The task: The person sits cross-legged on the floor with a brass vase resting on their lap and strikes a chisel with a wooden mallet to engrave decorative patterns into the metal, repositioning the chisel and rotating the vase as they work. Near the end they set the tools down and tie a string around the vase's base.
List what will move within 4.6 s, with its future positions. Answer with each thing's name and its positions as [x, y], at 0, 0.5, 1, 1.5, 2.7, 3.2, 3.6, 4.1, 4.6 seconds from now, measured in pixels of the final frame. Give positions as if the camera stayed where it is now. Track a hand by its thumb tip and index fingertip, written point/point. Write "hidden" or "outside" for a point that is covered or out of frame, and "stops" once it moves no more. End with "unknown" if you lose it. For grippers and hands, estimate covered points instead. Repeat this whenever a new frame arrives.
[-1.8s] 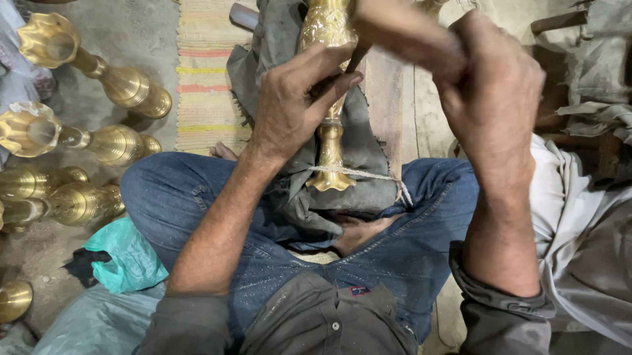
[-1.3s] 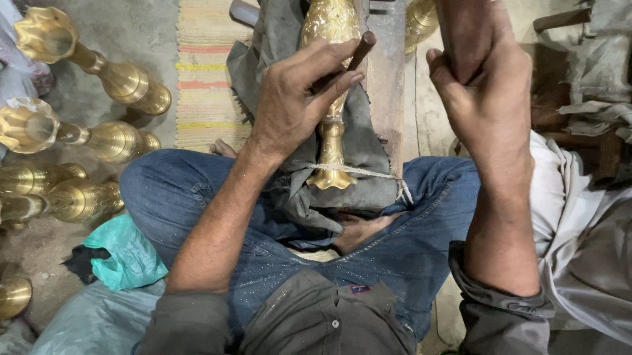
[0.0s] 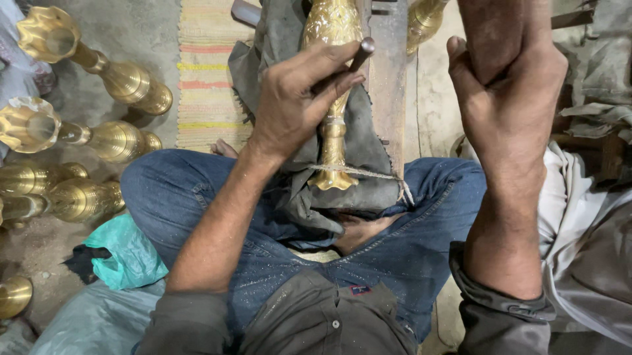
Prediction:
wooden mallet: [494, 44] [468, 45] [451, 57] [458, 51] [455, 57] [459, 53] [500, 39] [471, 55] [453, 65]
metal chisel: [355, 63] [362, 57] [363, 63] [356, 63] [368, 55] [369, 62] stops
left hand: [360, 83]/[360, 47] [369, 75]/[366, 44] [364, 85]/[359, 59] [358, 88]/[355, 55] [368, 78]/[369, 47] [368, 86]/[371, 55] [370, 83]/[371, 48] [368, 86]/[373, 56] [367, 85]/[369, 60]
right hand: [466, 61]/[496, 11] [459, 68]/[475, 46] [450, 62]/[475, 50] [454, 61]/[472, 42] [449, 69]/[464, 43] [461, 63]/[479, 46] [458, 65]/[484, 38] [450, 69]/[479, 65] [453, 69]/[480, 59]

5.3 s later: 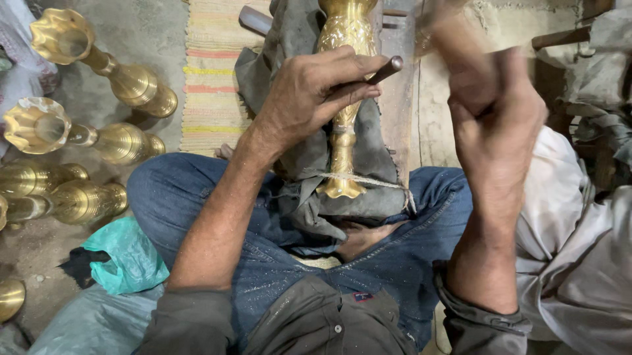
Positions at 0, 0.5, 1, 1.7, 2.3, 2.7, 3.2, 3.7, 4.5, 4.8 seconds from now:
wooden mallet: [472, 74] [471, 73] [522, 71] [479, 92] [509, 72] [459, 76] [373, 18] [403, 26] [457, 35] [463, 20]
metal chisel: [375, 78] [376, 79] [386, 75] [370, 73] [377, 81] [373, 70] [301, 33] [346, 72] [352, 70] [351, 67]
left hand: [375, 96]/[381, 67] [372, 97]/[381, 66] [386, 93]/[392, 59] [370, 97]/[376, 66] [377, 100]/[385, 71] [377, 92]/[379, 62] [318, 50]/[310, 22] [359, 86]/[351, 58] [359, 86]/[347, 63] [361, 85]/[352, 55]
right hand: [450, 85]/[485, 66] [459, 98]/[483, 86] [473, 91]/[505, 60] [471, 110]/[494, 104] [465, 92]/[491, 70] [448, 92]/[473, 69] [342, 77]/outside [369, 55]/outside [485, 49]/[489, 24] [473, 42]/[492, 19]

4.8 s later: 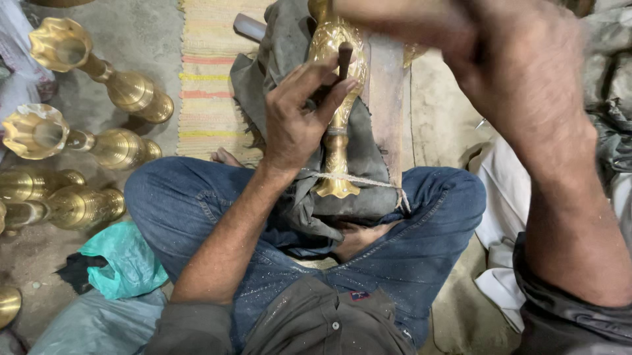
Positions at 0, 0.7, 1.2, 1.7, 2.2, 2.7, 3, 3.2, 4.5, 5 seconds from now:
wooden mallet: [449, 25] [454, 29] [435, 48] [435, 36] [444, 40] [424, 56] [428, 53] [425, 56] [425, 71] [442, 67]
metal chisel: [343, 71] [340, 70] [339, 75] [338, 74] [336, 78] [333, 86] [336, 91] [332, 88] [331, 96] [339, 101]
left hand: [353, 89]/[344, 59] [352, 85]/[341, 60] [350, 88]/[338, 75] [349, 90]/[337, 70] [346, 95]/[335, 78] [345, 98]/[330, 83] [346, 103]/[335, 98] [342, 104]/[329, 95] [343, 107]/[324, 96] [347, 107]/[341, 90]
right hand: [459, 46]/[476, 24] [455, 47]/[462, 27] [457, 59]/[460, 33] [455, 57]/[460, 37] [457, 66]/[465, 49] [454, 76]/[465, 59] [453, 81]/[467, 72] [453, 77]/[465, 68] [453, 102]/[458, 89] [448, 91]/[463, 70]

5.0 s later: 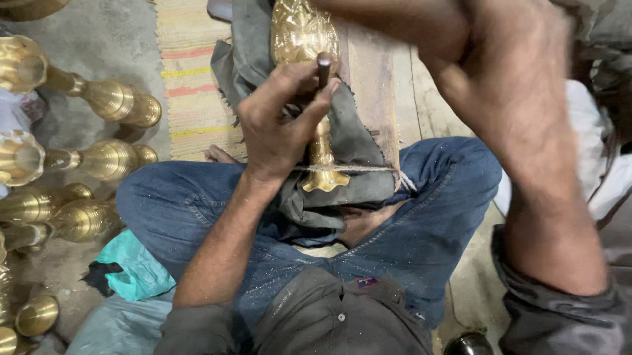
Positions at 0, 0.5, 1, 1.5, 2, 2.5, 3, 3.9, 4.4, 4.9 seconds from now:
wooden mallet: [434, 24] outside [379, 2] [444, 11] [434, 28] [434, 23] [463, 8] [458, 11] [425, 31] [457, 17]
metal chisel: [323, 79] [242, 30] [346, 45] [340, 37] [342, 34] [341, 32] [343, 31] [346, 37] [347, 37] [344, 45]
engraved brass vase: [312, 83] [310, 74] [313, 67] stops
left hand: [333, 85]/[323, 67] [259, 39]/[250, 27] [353, 62]/[348, 28] [348, 56]/[343, 18] [347, 53]/[342, 22] [347, 51]/[340, 12] [347, 52]/[346, 17] [350, 54]/[345, 20] [348, 56]/[340, 28] [348, 65]/[346, 28]
right hand: [444, 50]/[459, 23] [304, 44]/outside [341, 6]/outside [447, 36]/outside [436, 37]/[462, 11] [436, 41]/[449, 23] [436, 40]/[453, 10] [435, 49]/[451, 38] [431, 47]/[446, 23] [426, 45]/[456, 27]

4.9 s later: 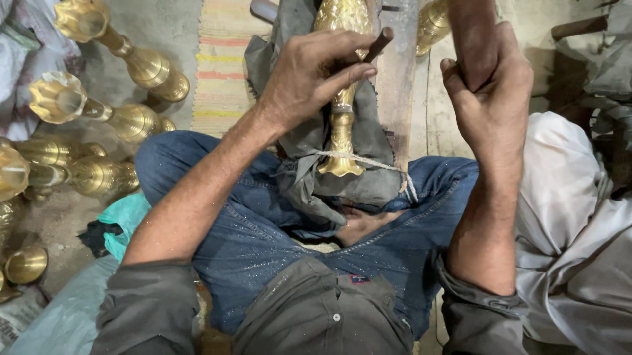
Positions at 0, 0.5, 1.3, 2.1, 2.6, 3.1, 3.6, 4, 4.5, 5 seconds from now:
wooden mallet: [476, 47] [488, 44] [469, 57] [462, 68] [465, 68] [483, 55] [517, 49] [469, 67] [515, 81] [469, 72]
metal chisel: [371, 54] [375, 51] [372, 56] [377, 59] [378, 60] [375, 65] [371, 69] [372, 70] [347, 39] [354, 67]
left hand: [372, 73]/[376, 40] [379, 69]/[379, 37] [371, 76]/[374, 44] [376, 79]/[379, 49] [377, 79]/[381, 51] [371, 84]/[379, 53] [370, 88]/[376, 53] [371, 92]/[374, 60] [348, 68]/[349, 32] [361, 81]/[352, 47]
right hand: [445, 68]/[474, 56] [460, 72]/[475, 60] [461, 82]/[468, 69] [469, 82]/[481, 63] [474, 78]/[486, 70] [473, 75]/[489, 59] [478, 81]/[489, 61] [471, 78]/[496, 62] [472, 82]/[499, 77] [416, 95]/[433, 93]

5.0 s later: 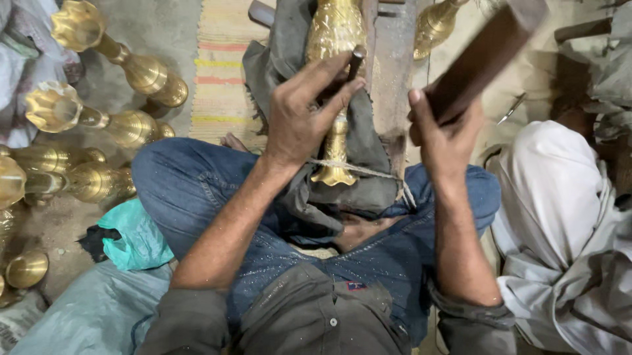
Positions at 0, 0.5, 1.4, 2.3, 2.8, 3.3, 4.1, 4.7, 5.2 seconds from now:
wooden mallet: [469, 77] [438, 53] [444, 63] [444, 56] [451, 46] [452, 37] [442, 42] [437, 54] [436, 53]
metal chisel: [352, 73] [351, 63] [344, 83] [346, 77] [348, 72] [346, 75] stops
left hand: [359, 87]/[350, 53] [354, 84]/[350, 52] [350, 96]/[345, 77] [349, 96]/[345, 73] [348, 92]/[347, 63] [350, 94]/[345, 69] [350, 95]/[347, 69] [351, 98]/[349, 75] [350, 96]/[345, 72]
right hand: [416, 100]/[433, 98] [433, 64]/[448, 39] [446, 73]/[462, 49] [454, 65]/[465, 41] [467, 62]/[472, 37] [452, 61]/[457, 27] [447, 60]/[459, 34] [451, 60]/[460, 36] [453, 65]/[462, 47]

